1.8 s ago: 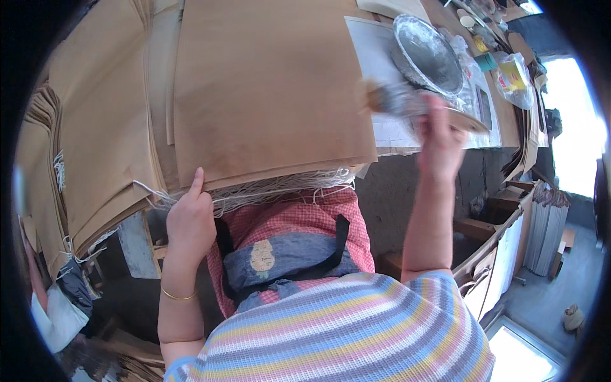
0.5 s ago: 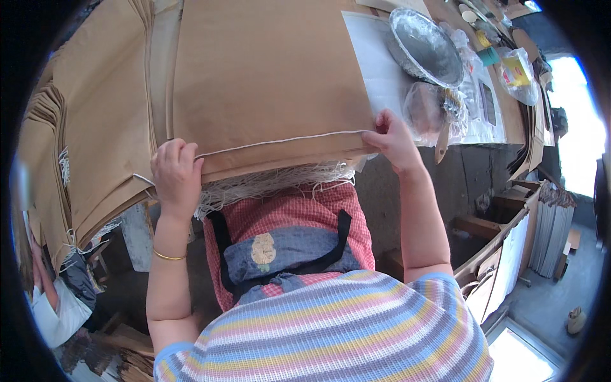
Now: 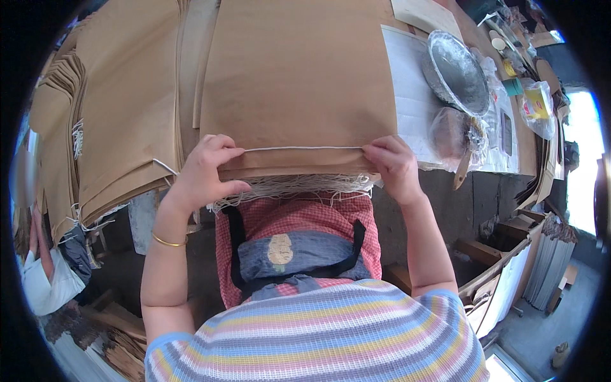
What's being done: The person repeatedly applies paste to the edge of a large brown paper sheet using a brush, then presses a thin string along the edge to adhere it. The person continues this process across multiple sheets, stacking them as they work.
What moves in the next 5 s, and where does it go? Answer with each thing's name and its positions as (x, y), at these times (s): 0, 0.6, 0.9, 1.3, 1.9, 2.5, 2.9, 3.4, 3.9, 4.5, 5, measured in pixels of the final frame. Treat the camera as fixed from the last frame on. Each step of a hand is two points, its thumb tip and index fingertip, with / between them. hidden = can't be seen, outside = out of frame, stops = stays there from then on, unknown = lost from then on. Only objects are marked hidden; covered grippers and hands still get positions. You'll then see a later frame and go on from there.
wooden-handled paste brush: (468, 155) (468, 155) (468, 155) (468, 155) (468, 155) (468, 155) (470, 153) (471, 82) (489, 92) (272, 145) (320, 133)
large brown paper sheet: (298, 81) (300, 78) (301, 70) (302, 60) (238, 67) (125, 91) stops
left hand: (236, 173)/(240, 151) (287, 180)/(271, 134) (241, 161)/(202, 130) (238, 158)/(201, 130) (170, 209)/(169, 214) (77, 197)/(73, 201) (278, 184)/(284, 163) (281, 178)/(284, 159) (257, 197)/(260, 190) (224, 199)/(224, 196) (229, 196)/(227, 194)
right hand: (372, 154)/(369, 146) (301, 171)/(311, 129) (380, 145)/(396, 130) (392, 133)/(396, 131) (369, 141)/(366, 135) (243, 196)/(229, 180) (471, 170)/(469, 154) (466, 74)/(467, 85) (486, 83)/(486, 95) (273, 154)/(271, 140) (310, 133)/(316, 135)

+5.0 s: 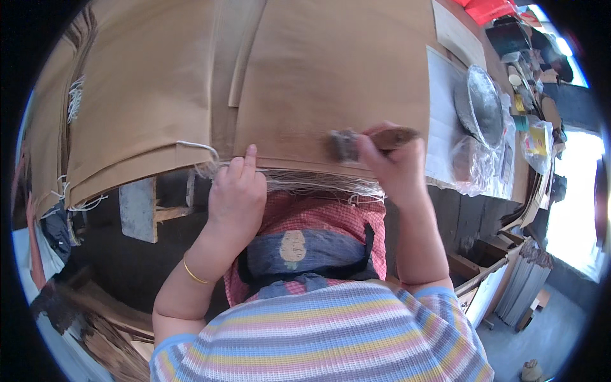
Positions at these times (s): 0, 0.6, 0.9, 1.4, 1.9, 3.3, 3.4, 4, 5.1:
wooden-handled paste brush: (370, 142) (497, 171) (483, 183) (483, 183) (483, 183) (483, 183) (483, 183) (483, 183) (479, 178)
large brown paper sheet: (336, 81) (336, 81) (336, 81) (336, 81) (336, 81) (345, 67) (344, 65) (342, 59) (147, 41)
thin white string: hidden hidden (355, 226) (348, 144) (348, 148) hidden hidden hidden hidden
left hand: (252, 187)/(251, 185) (254, 189)/(251, 190) (301, 255)/(295, 250) (252, 133)/(250, 129) (253, 140)/(258, 130) (279, 162)/(234, 114) (278, 162)/(234, 114) (249, 192)/(241, 197) (283, 195)/(292, 176)
right hand: (359, 139)/(362, 142) (489, 174)/(492, 163) (399, 215)/(398, 198) (415, 164)/(414, 158) (406, 170)/(418, 167) (406, 151)/(419, 146) (406, 149)/(419, 145) (422, 169)/(421, 161) (473, 195)/(474, 179)

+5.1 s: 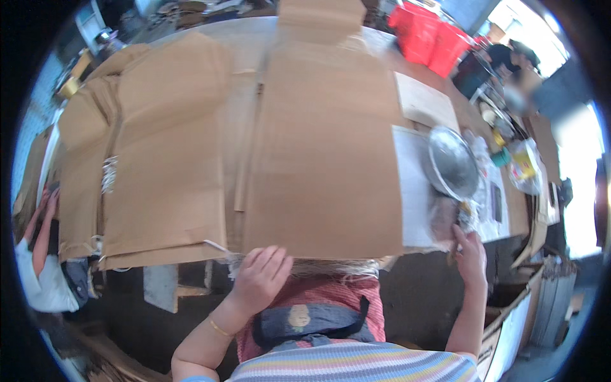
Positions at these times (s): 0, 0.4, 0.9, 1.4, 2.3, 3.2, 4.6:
wooden-handled paste brush: (460, 231) (473, 174) (470, 174) (365, 243) (389, 235) (458, 235) (458, 235)
thin white string: hidden hidden hidden (302, 277) hidden (309, 310) (335, 239)
left hand: (284, 276)/(289, 261) (305, 261)/(311, 247) (279, 270)/(282, 261) (272, 292)/(276, 288) (262, 276)/(261, 278) (279, 306)/(279, 303) (256, 247)/(266, 235)
right hand: (459, 247)/(457, 233) (473, 171)/(470, 171) (467, 173)/(467, 179) (363, 247)/(364, 237) (387, 228)/(391, 232) (343, 315)/(339, 312) (392, 244)/(401, 236)

